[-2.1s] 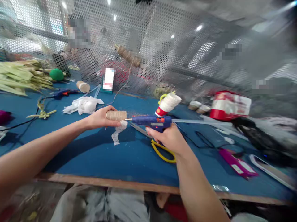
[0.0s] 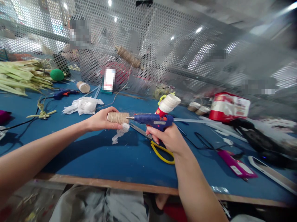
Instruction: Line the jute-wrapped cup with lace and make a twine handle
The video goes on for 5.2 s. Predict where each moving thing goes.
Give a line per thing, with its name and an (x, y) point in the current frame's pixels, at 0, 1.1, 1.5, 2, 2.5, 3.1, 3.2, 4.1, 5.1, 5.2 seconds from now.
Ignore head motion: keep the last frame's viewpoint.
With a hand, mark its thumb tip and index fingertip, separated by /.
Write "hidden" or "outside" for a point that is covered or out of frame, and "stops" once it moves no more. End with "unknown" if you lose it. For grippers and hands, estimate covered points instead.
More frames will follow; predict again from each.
blue hot glue gun: (155, 120) (158, 119) (157, 122) (158, 118) (159, 119) (159, 119) (160, 118) (158, 122) (156, 114) (153, 114)
right hand: (147, 127)/(149, 131) (149, 125)/(152, 129) (147, 129)/(150, 131) (149, 125)/(151, 130) (149, 127)/(151, 129) (150, 126)/(153, 132) (150, 125)/(153, 130) (149, 129)/(151, 132) (150, 116)/(153, 120) (148, 116)/(151, 122)

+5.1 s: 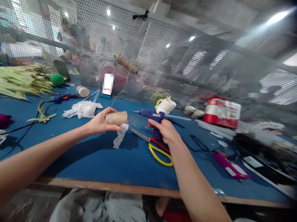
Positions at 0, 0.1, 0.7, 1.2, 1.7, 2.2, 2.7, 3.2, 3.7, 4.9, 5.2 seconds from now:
jute-wrapped cup: (116, 118) (117, 118) (116, 114) (118, 119) (128, 119) (125, 123) (115, 134) (114, 136) (114, 138) (120, 134) (121, 131)
blue hot glue gun: (152, 117) (150, 118) (144, 123) stops
white lace strip: (120, 135) (121, 134) (121, 127) (123, 132) (133, 125) (123, 137) (117, 122) (118, 125) (117, 127) (127, 125) (127, 125)
left hand: (121, 129)/(117, 115) (121, 128)/(117, 115) (121, 119)/(118, 115) (123, 121)/(120, 120) (119, 130)/(128, 124) (122, 133)/(125, 134) (120, 112)/(115, 114) (121, 115)/(116, 118) (124, 118)/(117, 120) (124, 125)/(128, 130) (129, 129)/(125, 124)
right hand: (148, 120)/(150, 124) (145, 119)/(148, 125) (134, 127)/(129, 118) (126, 129)/(124, 127) (134, 121)/(134, 124) (128, 129)/(129, 131) (123, 138)/(126, 142) (124, 140)/(126, 144) (124, 143)/(126, 147) (128, 131)/(128, 131) (130, 127)/(130, 127)

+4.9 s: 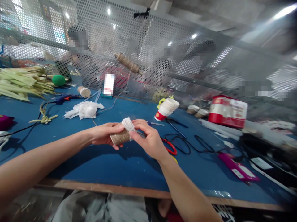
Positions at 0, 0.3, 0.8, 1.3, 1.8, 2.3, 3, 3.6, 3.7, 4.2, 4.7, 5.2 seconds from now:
jute-wrapped cup: (121, 136) (123, 132) (123, 129) (124, 132) (124, 130) (126, 134) (121, 125) (122, 125) (121, 124) (120, 122) (120, 121) (116, 118)
blue hot glue gun: (147, 123) (147, 123) (147, 123) (147, 123) (147, 123) (147, 123) (147, 123) (147, 123) (147, 123) (145, 125) (156, 111) (155, 125)
white lace strip: (129, 126) (129, 126) (129, 126) (130, 130) (130, 129) (132, 135) (127, 133) (127, 138) (126, 135) (125, 137) (125, 136) (120, 130)
left hand: (125, 126)/(129, 131) (131, 130)/(127, 124) (131, 139)/(123, 119) (130, 144)/(124, 116) (129, 140)/(123, 115) (127, 143)/(129, 127) (127, 134)/(122, 120) (126, 135)/(122, 117) (126, 133)/(121, 117) (124, 131)/(121, 117) (125, 130)/(120, 118) (120, 125)/(116, 114)
right hand: (130, 132)/(130, 132) (132, 128)/(131, 128) (131, 128)/(130, 128) (129, 128)/(127, 129) (133, 124)/(129, 130) (133, 125)/(133, 125) (139, 124)/(137, 128) (128, 132)/(128, 124) (139, 123)/(137, 120) (147, 128)/(152, 131) (151, 118)/(153, 118) (146, 131)/(150, 135)

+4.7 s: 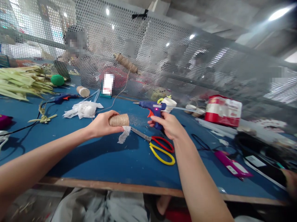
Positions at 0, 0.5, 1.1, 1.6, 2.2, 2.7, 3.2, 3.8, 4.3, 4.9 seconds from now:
blue hot glue gun: (154, 110) (153, 123) (151, 125) (152, 124) (152, 124) (152, 124) (155, 123) (156, 124) (156, 121) (156, 124)
white lace strip: (124, 134) (119, 129) (120, 130) (121, 132) (122, 132) (122, 132) (122, 133) (122, 135) (123, 139) (121, 137)
left hand: (124, 129)/(119, 117) (120, 124)/(115, 114) (121, 125)/(116, 114) (121, 127)/(116, 116) (122, 128)/(117, 117) (121, 127)/(117, 118) (121, 130)/(118, 114) (121, 131)/(119, 114) (121, 134)/(120, 116) (120, 131)/(119, 115)
right hand: (149, 117)/(151, 117) (144, 130)/(148, 133) (143, 130)/(143, 131) (143, 131)/(147, 134) (143, 131)/(148, 136) (143, 131)/(146, 135) (145, 130)/(148, 134) (146, 131)/(151, 136) (146, 127)/(150, 133) (147, 131)/(151, 135)

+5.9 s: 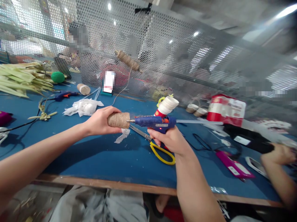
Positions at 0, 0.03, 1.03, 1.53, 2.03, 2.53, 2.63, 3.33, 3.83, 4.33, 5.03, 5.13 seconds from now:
blue hot glue gun: (158, 122) (158, 122) (159, 120) (159, 124) (159, 121) (158, 123) (158, 123) (158, 120) (159, 120) (162, 115) (145, 121) (148, 124)
right hand: (147, 130)/(151, 134) (147, 129)/(150, 133) (148, 127)/(151, 132) (148, 130)/(151, 134) (148, 128)/(150, 132) (147, 130)/(150, 134) (147, 131)/(150, 134) (148, 127)/(150, 130) (149, 127)/(151, 130) (152, 119)/(151, 119) (147, 120)/(145, 120) (138, 124)/(134, 118)

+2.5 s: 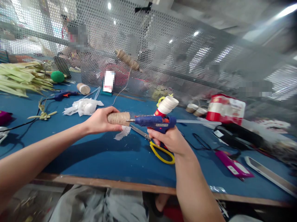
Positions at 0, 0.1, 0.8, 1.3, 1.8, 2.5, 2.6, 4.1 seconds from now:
jute-wrapped cup: (119, 118) (119, 118) (121, 123) (121, 122) (119, 120) (119, 120) (119, 118) (119, 129)
blue hot glue gun: (158, 122) (157, 123) (158, 120) (158, 120) (162, 114) (145, 121) (148, 124) (148, 124)
white lace strip: (123, 133) (123, 133) (124, 138) (123, 138) (123, 135) (123, 137) (123, 135) (124, 128)
left hand: (124, 128)/(119, 116) (123, 127)/(119, 116) (124, 132)/(122, 116) (123, 132)/(121, 116) (122, 128)/(119, 114) (122, 128)/(119, 114) (123, 127)/(119, 114) (125, 123)/(122, 123)
right hand: (147, 130)/(150, 133) (147, 131)/(150, 133) (148, 127)/(150, 130) (149, 127)/(151, 130) (152, 119)/(151, 119) (147, 120)/(145, 120) (138, 123)/(134, 118) (127, 132)/(127, 132)

